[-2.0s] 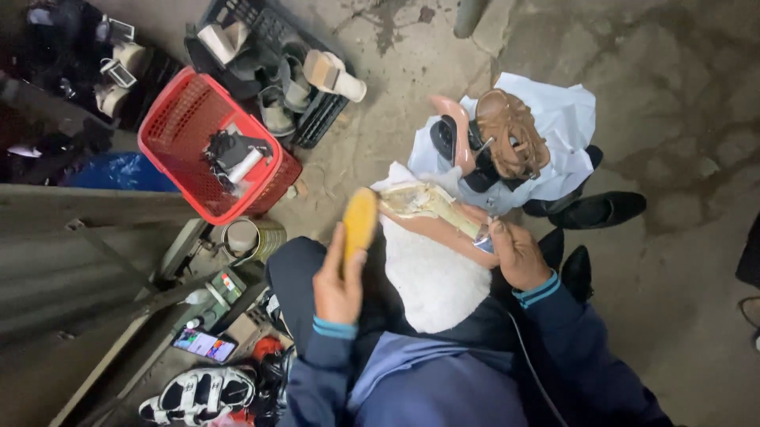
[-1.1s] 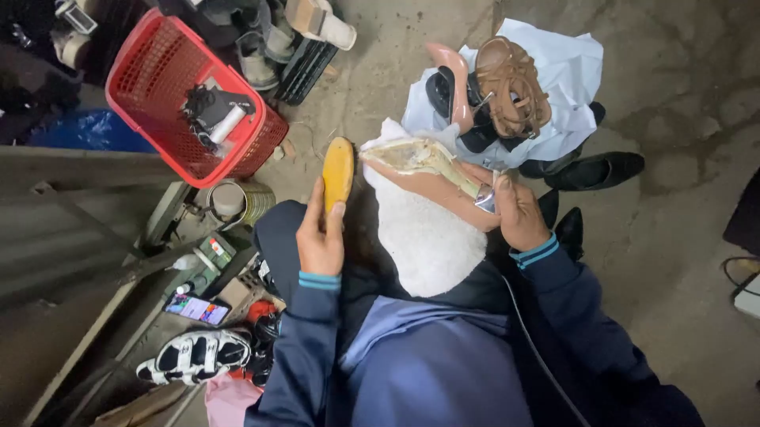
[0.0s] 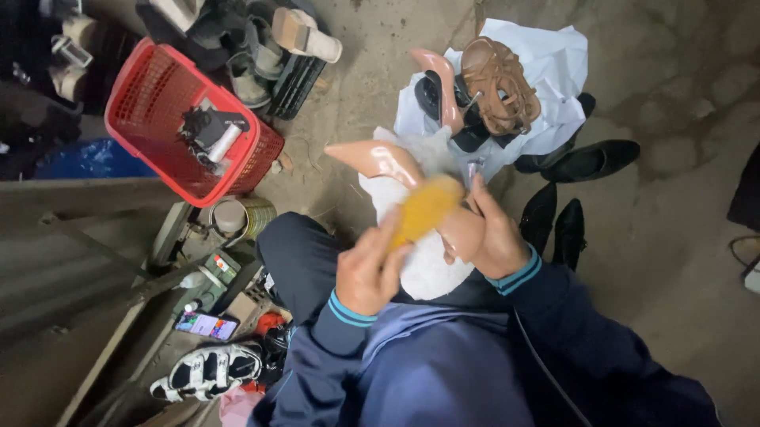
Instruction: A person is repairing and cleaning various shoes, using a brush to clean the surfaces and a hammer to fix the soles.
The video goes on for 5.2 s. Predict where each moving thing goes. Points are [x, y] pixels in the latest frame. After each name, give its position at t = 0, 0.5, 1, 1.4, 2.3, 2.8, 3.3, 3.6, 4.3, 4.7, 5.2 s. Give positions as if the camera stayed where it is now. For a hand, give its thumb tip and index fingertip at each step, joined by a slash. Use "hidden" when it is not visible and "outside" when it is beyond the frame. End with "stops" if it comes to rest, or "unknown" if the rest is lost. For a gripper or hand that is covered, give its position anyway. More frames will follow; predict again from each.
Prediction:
yellow wooden shoe brush: [425, 210] [325, 166] [344, 158] [361, 162] [373, 170] [365, 168] [380, 178] [397, 193] [346, 156] [413, 208] [402, 212]
glossy pink high-heeled shoe: [406, 180] [424, 206] [429, 200] [433, 207] [430, 197] [433, 199] [458, 177] [455, 171] [454, 174] [451, 167] [443, 186]
left hand: [397, 239]/[385, 207] [331, 204]/[306, 173] [357, 205]/[333, 170] [363, 204]/[343, 169] [362, 200]/[345, 166] [357, 195]/[342, 161] [372, 208]/[357, 171] [376, 219]/[363, 181] [356, 194]/[340, 161] [397, 238]/[385, 199] [393, 245]/[380, 205]
right hand: [477, 173]/[434, 192] [481, 188]/[434, 223] [472, 199]/[442, 237] [475, 201]/[451, 243] [446, 244]/[457, 178] [451, 237]/[457, 179] [508, 182]/[480, 175] [515, 174]/[477, 181] [506, 183]/[480, 171] [516, 180]/[468, 184] [492, 210]/[445, 207]

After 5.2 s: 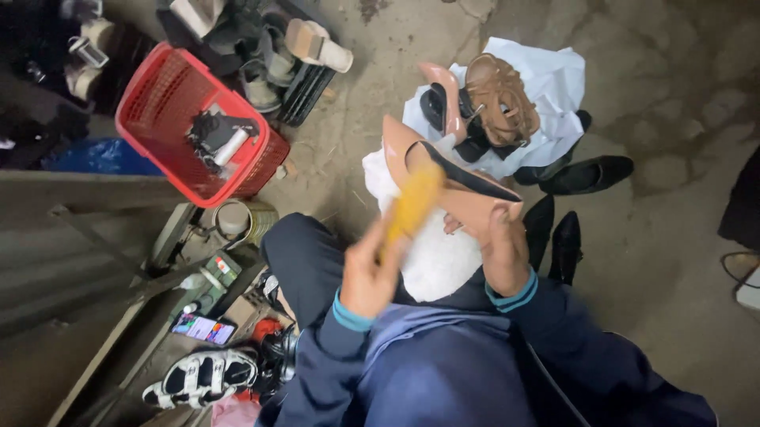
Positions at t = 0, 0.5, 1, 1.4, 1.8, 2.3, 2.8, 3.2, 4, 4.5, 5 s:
yellow wooden shoe brush: [413, 204] [459, 221] [467, 222] [484, 223] [479, 224] [440, 224] [393, 197] [380, 179] [363, 155] [383, 172] [447, 211]
glossy pink high-heeled shoe: [454, 180] [441, 169] [442, 170] [453, 169] [455, 174] [442, 171] [461, 184] [469, 186] [452, 197] [470, 172] [437, 167]
left hand: [404, 236]/[392, 196] [451, 262]/[437, 215] [423, 327]/[483, 311] [393, 305]/[400, 255] [443, 280]/[416, 224] [429, 245]/[407, 201] [394, 225]/[374, 184] [391, 209]/[373, 178] [374, 182]/[356, 150] [405, 208]/[388, 186] [450, 246]/[435, 203]
right hand: [501, 203]/[454, 202] [480, 226]/[472, 203] [492, 217]/[478, 229] [503, 219]/[493, 191] [493, 229]/[493, 202] [478, 218]/[453, 198] [527, 186]/[488, 186] [518, 182]/[481, 172] [487, 213]/[481, 181] [547, 178]/[492, 180] [525, 183]/[471, 176]

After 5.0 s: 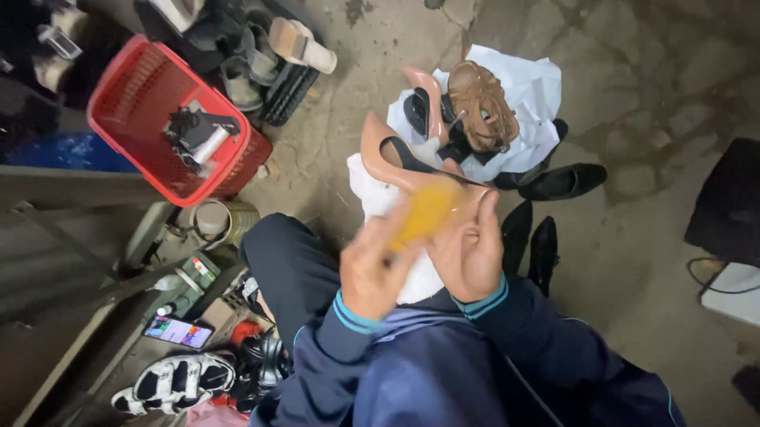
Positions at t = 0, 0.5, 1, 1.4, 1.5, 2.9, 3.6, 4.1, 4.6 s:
yellow wooden shoe brush: [425, 213] [429, 219] [394, 236] [354, 238] [355, 241] [370, 197] [345, 180] [344, 196] [382, 237]
glossy pink high-heeled shoe: [416, 170] [403, 174] [411, 173] [401, 169] [394, 172] [419, 170] [412, 173] [424, 169] [399, 158]
left hand: [429, 248]/[414, 206] [428, 256]/[409, 212] [400, 271]/[370, 229] [357, 260]/[338, 233] [359, 264]/[340, 235] [378, 223]/[348, 191] [354, 209]/[335, 187] [353, 225]/[332, 191] [379, 259]/[362, 221]
right hand: [500, 186]/[448, 179] [467, 200]/[427, 171] [436, 208]/[417, 167] [390, 240]/[377, 198] [393, 232]/[376, 203] [404, 193]/[402, 186] [407, 187]/[403, 180] [392, 210]/[391, 198] [408, 195]/[412, 202]

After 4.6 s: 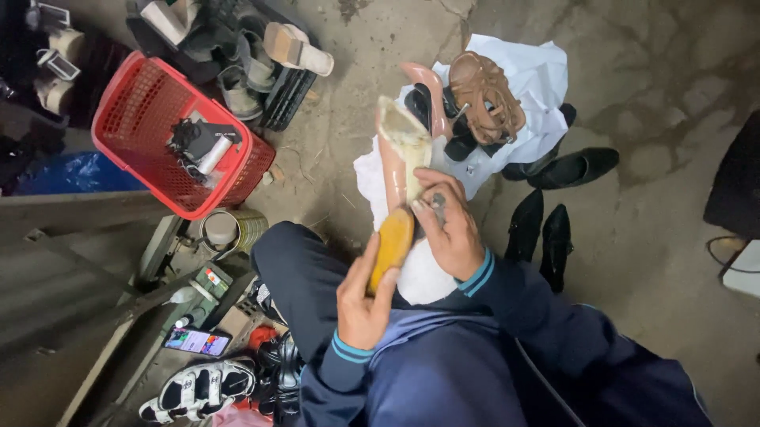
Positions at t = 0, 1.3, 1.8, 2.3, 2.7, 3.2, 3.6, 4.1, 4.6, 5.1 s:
yellow wooden shoe brush: [393, 247] [379, 209] [377, 201] [366, 209] [358, 205] [380, 213] [379, 207] [338, 188] [357, 176] [372, 193]
glossy pink high-heeled shoe: [406, 166] [417, 204] [440, 207] [429, 203] [431, 202] [434, 202] [434, 211] [418, 185] [419, 189] [413, 194]
left hand: [391, 268]/[373, 231] [384, 233]/[359, 200] [374, 222]/[347, 191] [368, 228]/[345, 197] [367, 229]/[345, 200] [381, 240]/[358, 205] [385, 230]/[365, 200] [345, 217]/[316, 186] [363, 200]/[340, 174] [375, 216]/[347, 186]
right hand: [417, 203]/[422, 209] [446, 200]/[426, 163] [477, 202]/[455, 171] [477, 197]/[456, 177] [479, 193]/[466, 174] [447, 229]/[456, 178] [448, 233]/[452, 185] [434, 219]/[445, 180] [439, 221]/[440, 184] [432, 234]/[440, 172]

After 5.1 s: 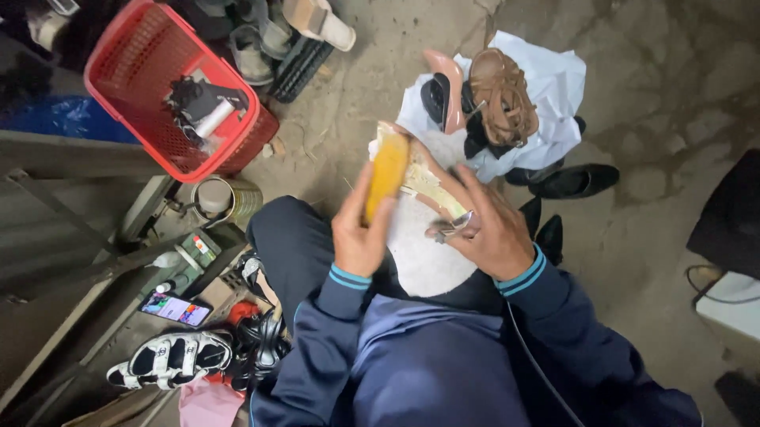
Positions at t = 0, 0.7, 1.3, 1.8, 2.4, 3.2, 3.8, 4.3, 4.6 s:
yellow wooden shoe brush: [387, 174] [432, 207] [435, 204] [408, 181] [424, 205] [371, 186] [405, 222] [438, 251] [430, 242]
glossy pink high-heeled shoe: [430, 181] [420, 173] [421, 169] [432, 177] [419, 174] [434, 190] [425, 195] [423, 188] [417, 187]
left hand: [387, 198]/[363, 165] [421, 234]/[415, 200] [418, 229]/[417, 197] [398, 211]/[387, 174] [405, 229]/[392, 192] [371, 215]/[351, 179] [396, 250]/[387, 213] [411, 266]/[409, 224] [409, 262]/[405, 219]
right hand: [442, 225]/[462, 162] [429, 239]/[448, 161] [429, 238]/[447, 164] [425, 231]/[443, 159] [431, 243]/[453, 169] [454, 250]/[466, 194] [432, 249]/[451, 209] [443, 254]/[452, 214] [436, 254]/[453, 219]

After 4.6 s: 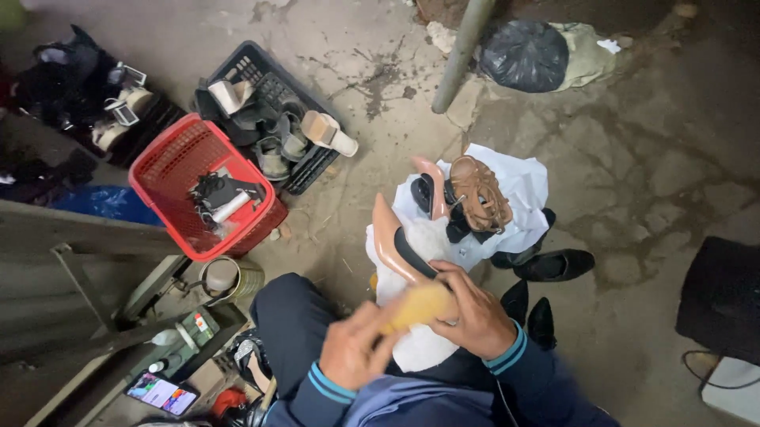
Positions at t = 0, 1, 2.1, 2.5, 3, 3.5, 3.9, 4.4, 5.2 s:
yellow wooden shoe brush: [416, 307] [396, 290] [398, 292] [383, 274] [393, 272] [390, 265] [401, 265] [413, 273] [393, 292]
glossy pink high-heeled shoe: [404, 261] [413, 264] [440, 295] [447, 289] [451, 299] [447, 297] [436, 301] [434, 298] [427, 271]
left hand: [398, 326]/[393, 287] [384, 313]/[373, 274] [378, 311]/[375, 275] [377, 302]/[368, 267] [389, 299]/[381, 265] [382, 289]/[375, 254] [390, 284]/[384, 249] [400, 286]/[398, 251] [385, 314]/[378, 281]
right hand: [424, 322]/[436, 288] [438, 329]/[441, 282] [492, 332]/[467, 303] [483, 343]/[487, 285] [466, 347]/[513, 281] [451, 359]/[496, 281] [430, 359]/[460, 295] [428, 342]/[446, 279] [411, 337]/[445, 270]

